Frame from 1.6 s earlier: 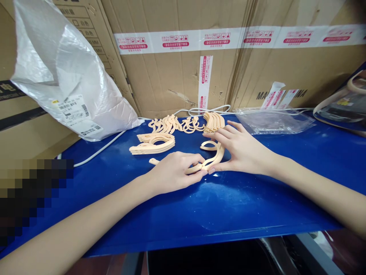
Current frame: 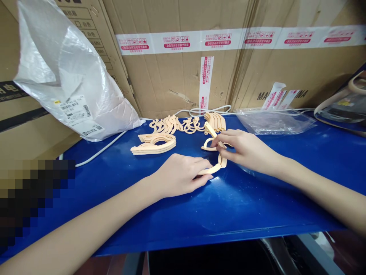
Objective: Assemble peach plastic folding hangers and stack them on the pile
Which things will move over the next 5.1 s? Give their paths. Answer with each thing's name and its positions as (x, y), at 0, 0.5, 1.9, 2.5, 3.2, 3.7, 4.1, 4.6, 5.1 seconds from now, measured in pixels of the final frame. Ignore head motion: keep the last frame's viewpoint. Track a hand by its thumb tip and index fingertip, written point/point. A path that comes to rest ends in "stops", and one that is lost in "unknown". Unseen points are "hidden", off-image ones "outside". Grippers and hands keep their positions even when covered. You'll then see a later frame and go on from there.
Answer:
peach plastic folding hanger body: (220, 154) (227, 153) (229, 154) (226, 155) (226, 147) (225, 147) stops
small peach plastic hook piece: hidden hidden hidden (180, 169) (193, 157) (192, 155) (191, 151) (195, 154) (195, 157)
left hand: (210, 175)/(206, 174) (209, 173)/(205, 173) (198, 171)/(202, 168) (192, 165)/(188, 171) (200, 158)/(198, 157) (201, 157)/(196, 153) (199, 150)/(189, 162) (198, 154)/(191, 165) (203, 163)/(190, 166)
right hand: (220, 148)/(214, 150) (227, 140)/(223, 143) (224, 143)/(217, 142) (218, 169)/(219, 172) (210, 164)/(210, 162) (206, 159)/(209, 156) (207, 160)/(209, 160) (208, 160)/(207, 157) (207, 161)/(208, 162)

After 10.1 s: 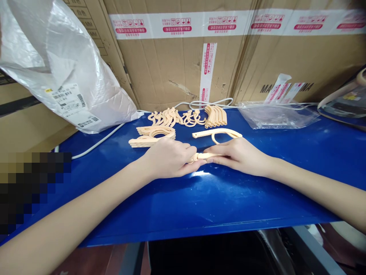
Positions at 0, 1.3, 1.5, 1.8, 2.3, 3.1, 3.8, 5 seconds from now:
peach plastic folding hanger body: (222, 141) (222, 143) (221, 145) (220, 146) (217, 147) (218, 150) (212, 148) (213, 149)
small peach plastic hook piece: (193, 166) (193, 166) (193, 166) (193, 166) (193, 166) (193, 166) (190, 177) (193, 170)
left hand: (204, 161)/(185, 161) (208, 169)/(191, 167) (195, 162)/(195, 162) (198, 153)/(202, 152) (193, 151)/(202, 139) (211, 176)/(204, 162) (202, 156)/(202, 150) (198, 154)/(199, 156)
right hand: (209, 160)/(203, 160) (220, 133)/(214, 137) (219, 135)/(213, 137) (220, 135)/(211, 133) (217, 140)/(210, 138) (215, 142)/(209, 139) (216, 149)/(206, 145) (216, 149)/(207, 147)

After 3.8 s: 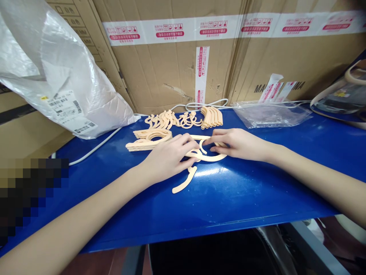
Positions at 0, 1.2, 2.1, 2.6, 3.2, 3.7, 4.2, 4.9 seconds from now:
peach plastic folding hanger body: (208, 149) (209, 150) (209, 149) (203, 155) (204, 154) (203, 153) (196, 163) (184, 158)
small peach plastic hook piece: (187, 179) (189, 172) (182, 176) (175, 173) (202, 142) (209, 129) (204, 137) (228, 148)
left hand: (198, 157)/(198, 151) (194, 156)/(196, 158) (199, 160)/(189, 161) (195, 156)/(195, 153) (198, 147)/(197, 140) (198, 153)/(199, 135) (196, 155)/(189, 161) (182, 152)/(185, 154)
right hand: (212, 149)/(202, 146) (212, 150)/(203, 148) (213, 150)/(205, 145) (207, 158)/(202, 158) (208, 137)/(210, 145) (213, 126)/(211, 136) (209, 134)/(210, 141) (210, 131)/(225, 146)

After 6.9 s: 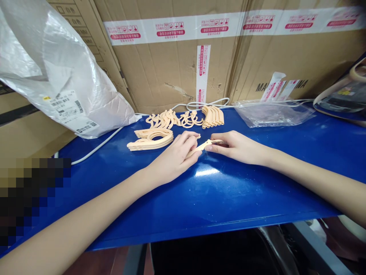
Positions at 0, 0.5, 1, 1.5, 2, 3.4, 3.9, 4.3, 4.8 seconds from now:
peach plastic folding hanger body: (186, 150) (186, 152) (186, 152) (186, 152) (186, 152) (190, 153) (192, 156) (194, 158) (196, 160)
small peach plastic hook piece: (216, 141) (215, 144) (215, 147) (213, 149) (213, 148) (221, 150) (229, 151) (219, 152) (212, 162)
left hand: (201, 152)/(194, 157) (202, 154)/(200, 157) (202, 156)/(197, 162) (202, 156)/(197, 162) (202, 155)/(198, 160) (204, 157)/(201, 164) (197, 155)/(202, 152) (199, 155)/(201, 144) (201, 153)/(200, 146)
right hand: (205, 149)/(220, 151) (205, 150)/(219, 154) (206, 151)/(219, 156) (207, 151)/(218, 155) (208, 152)/(217, 149) (210, 155)/(223, 156) (230, 165)/(225, 161) (229, 165)/(221, 165) (215, 163)/(209, 167)

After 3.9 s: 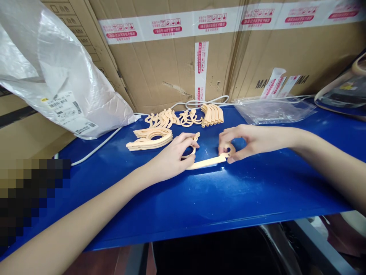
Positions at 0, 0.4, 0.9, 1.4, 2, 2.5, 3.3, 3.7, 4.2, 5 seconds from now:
peach plastic folding hanger body: (192, 155) (193, 157) (195, 159) (195, 160) (198, 158) (199, 156) (204, 156) (206, 155) (206, 147) (206, 141)
small peach plastic hook piece: hidden hidden hidden hidden hidden hidden (195, 147) (194, 161) (191, 154) (192, 150)
small peach plastic hook piece: (228, 150) (219, 151) (212, 161) (214, 163) (216, 159) (217, 154) (210, 149) (195, 149) (194, 141) hidden
left hand: (196, 154)/(201, 151) (199, 154)/(201, 143) (201, 152)/(200, 145) (196, 148)/(200, 145) (191, 147)/(200, 144) (188, 148)/(200, 144) (190, 151)/(203, 141) (206, 170)/(204, 137) (204, 163)/(204, 133) (200, 156)/(202, 128)
right hand: (229, 164)/(224, 160) (229, 163)/(221, 163) (214, 161)/(208, 166) (205, 183)/(208, 166) (216, 171)/(213, 166) (225, 164)/(217, 164) (218, 145)/(210, 147) (221, 152)/(211, 153) (212, 141)/(220, 147) (215, 121)/(218, 141)

